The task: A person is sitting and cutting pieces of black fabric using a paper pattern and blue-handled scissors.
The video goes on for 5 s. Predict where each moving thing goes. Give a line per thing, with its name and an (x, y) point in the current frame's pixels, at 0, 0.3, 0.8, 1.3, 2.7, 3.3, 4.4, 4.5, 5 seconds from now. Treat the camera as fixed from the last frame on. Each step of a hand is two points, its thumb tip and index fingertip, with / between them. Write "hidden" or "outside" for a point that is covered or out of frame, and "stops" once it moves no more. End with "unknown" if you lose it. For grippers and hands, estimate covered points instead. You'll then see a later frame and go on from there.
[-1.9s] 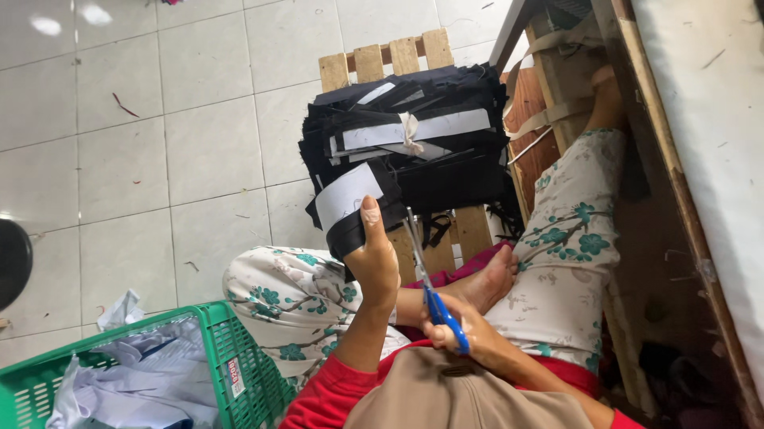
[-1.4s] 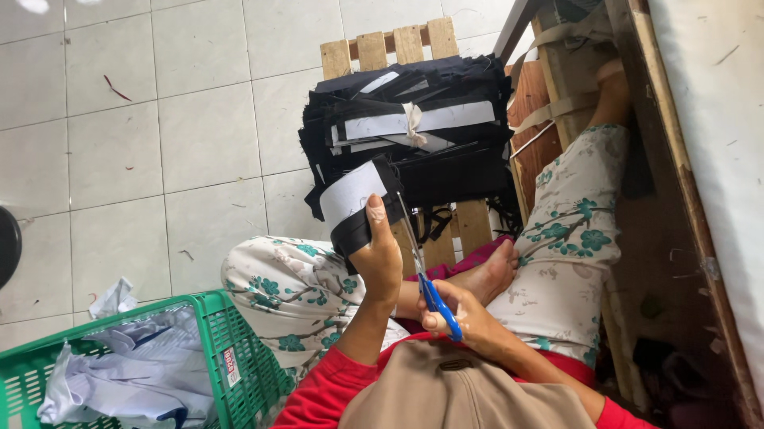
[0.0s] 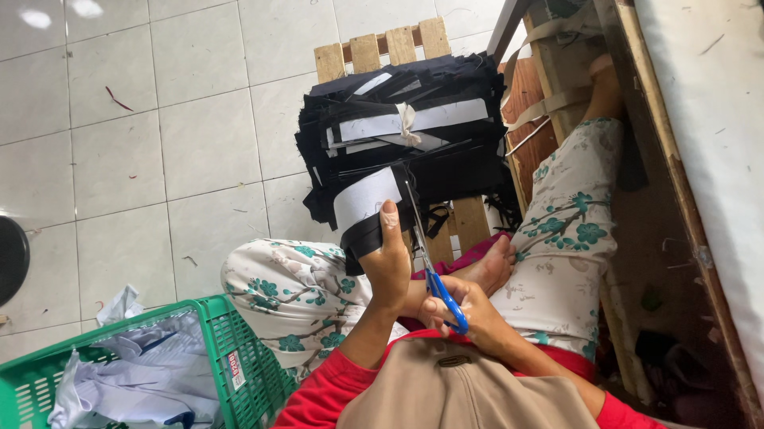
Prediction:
blue-handled scissors: (430, 272) (432, 274) (436, 270) (439, 268) (452, 273) (485, 175) (474, 209) (475, 208) (435, 248)
black fabric piece with white strip: (372, 207) (370, 207) (380, 215) (385, 218) (356, 239) (424, 243) (423, 234) (425, 228) (362, 209)
left hand: (389, 212)/(391, 207) (386, 215)/(391, 209) (402, 222)/(400, 214) (409, 227)/(405, 218) (300, 183)/(303, 180) (441, 234)/(437, 233) (381, 236)/(424, 255) (384, 233)/(425, 246) (371, 213)/(374, 208)
right hand: (424, 309)/(436, 317) (424, 309)/(440, 317) (427, 305)/(443, 313) (429, 303)/(443, 313) (436, 314)/(439, 305) (450, 236)/(457, 228) (432, 246)/(438, 246) (434, 255)/(439, 255) (430, 301)/(426, 277)

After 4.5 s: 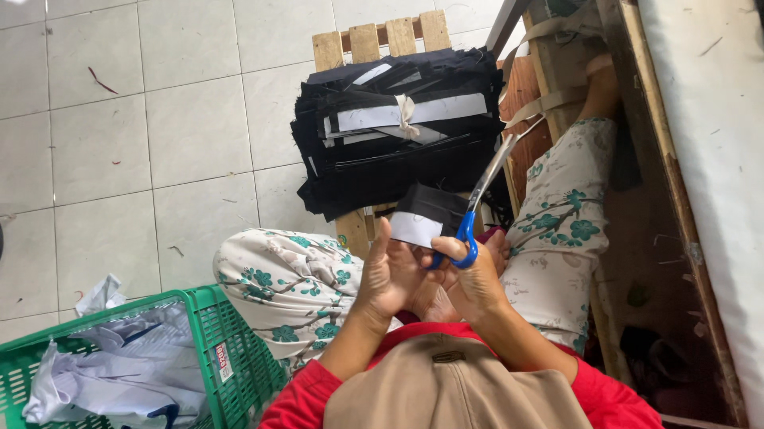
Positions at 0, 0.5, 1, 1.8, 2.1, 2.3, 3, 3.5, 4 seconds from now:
blue-handled scissors: (475, 200) (434, 239) (421, 267) (422, 263) (426, 270) (433, 282) (452, 289) (458, 278) (451, 259)
black fabric piece with white strip: (425, 219) (363, 197) (362, 193) (365, 198) (364, 201) (371, 205) (390, 221) (400, 219) (397, 218)
left hand: (384, 223)/(424, 237) (372, 202)/(375, 198) (372, 204)/(373, 198) (377, 209)/(371, 201) (377, 212)/(369, 201) (383, 217)/(380, 208) (408, 231)/(390, 213) (418, 230)/(421, 229) (417, 228)/(419, 226)
right hand: (433, 247)/(438, 247) (428, 293)/(424, 269) (419, 314)/(419, 312) (415, 305)/(423, 313) (415, 310)/(426, 318) (420, 315)/(430, 325) (426, 311)/(434, 321) (437, 305)/(452, 319) (434, 292)/(448, 309)

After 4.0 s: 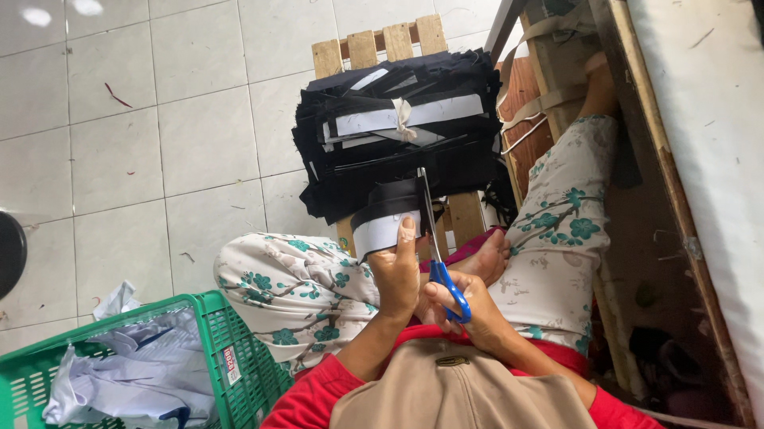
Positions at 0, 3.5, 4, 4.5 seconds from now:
blue-handled scissors: (437, 257) outside stops
black fabric piece with white strip: (389, 219) hidden (266, 381) (247, 330)
right hand: (427, 292)/(442, 309) (714, 375)/(748, 307) (471, 290)/(461, 269) (409, 183)/(405, 152)

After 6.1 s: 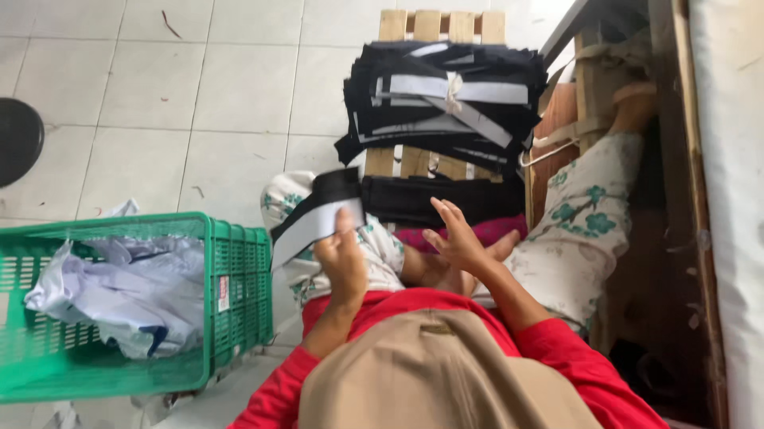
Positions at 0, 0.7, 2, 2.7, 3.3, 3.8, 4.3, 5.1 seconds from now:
black fabric piece with white strip: (320, 214) (392, 217) (440, 213) (440, 208) (438, 204) (444, 215) (449, 227) (432, 203)
left hand: (344, 225)/(339, 219) (396, 229)/(391, 218) (450, 185)/(451, 147) (429, 180)/(435, 155) (418, 174)/(424, 170) (444, 208)/(444, 200) (447, 225)/(441, 216) (443, 198)/(434, 172)
right hand: (426, 240)/(433, 204) (432, 228)/(426, 231) (443, 185)/(444, 185) (458, 142)/(445, 148) (449, 145)/(441, 156) (444, 147)/(436, 159) (426, 156)/(422, 169) (444, 188)/(450, 198)

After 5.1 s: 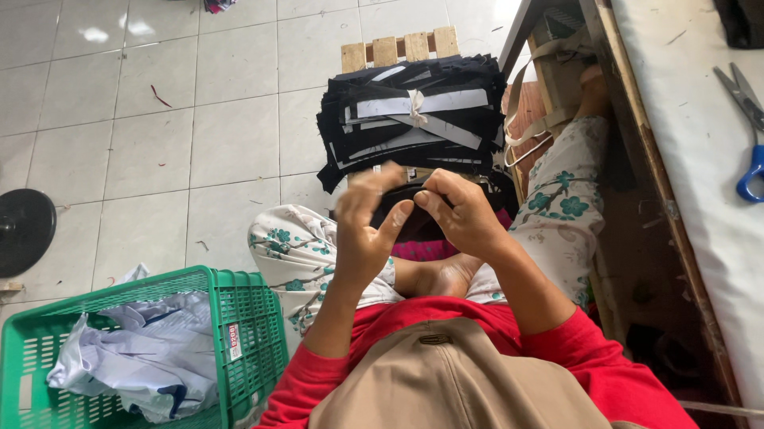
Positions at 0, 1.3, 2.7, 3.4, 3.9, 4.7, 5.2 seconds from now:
black fabric piece with white strip: (408, 214) (416, 248) (379, 205) (376, 204) (414, 211) (395, 206) (395, 208)
left hand: (413, 208)/(403, 185) (412, 217)/(417, 221) (391, 209)/(387, 203) (384, 224)/(391, 219) (384, 210)/(397, 221) (426, 214)/(423, 201) (407, 209)/(412, 207)
right hand: (420, 200)/(427, 208) (423, 237)/(430, 200) (424, 241)/(422, 224) (421, 235)/(417, 224) (446, 205)/(442, 210) (434, 206)/(433, 215) (428, 205)/(424, 214)

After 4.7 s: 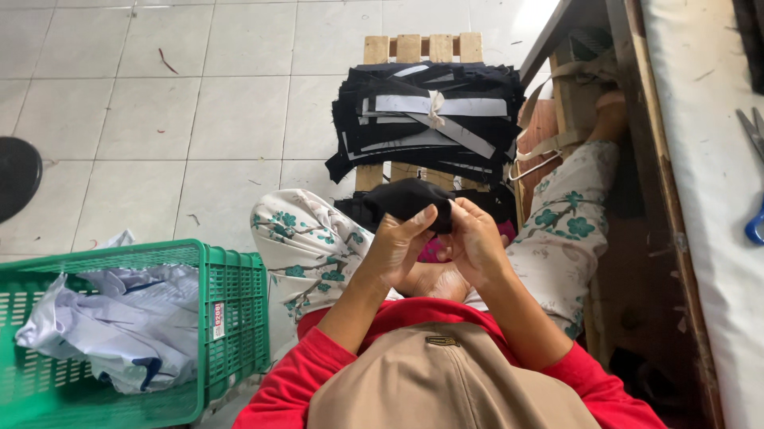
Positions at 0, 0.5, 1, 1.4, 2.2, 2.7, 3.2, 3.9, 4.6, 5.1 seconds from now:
black fabric piece with white strip: (408, 203) (409, 204) (401, 201) (415, 196) (410, 225) (417, 224) (418, 230) (434, 226) (438, 231) (442, 236)
left hand: (440, 214)/(438, 201) (424, 206)/(429, 205) (413, 193)/(413, 202) (416, 181)/(421, 178) (405, 197)/(396, 208) (412, 205)/(415, 205) (422, 213)/(399, 225) unknown
right hand: (447, 208)/(444, 216) (441, 206)/(435, 214) (432, 212)/(426, 217) (426, 202)/(413, 193) (410, 223)/(407, 210) (425, 216)/(422, 215) (424, 218)/(426, 221) (450, 217)/(448, 226) (453, 219)/(449, 229) (459, 222)/(459, 232)

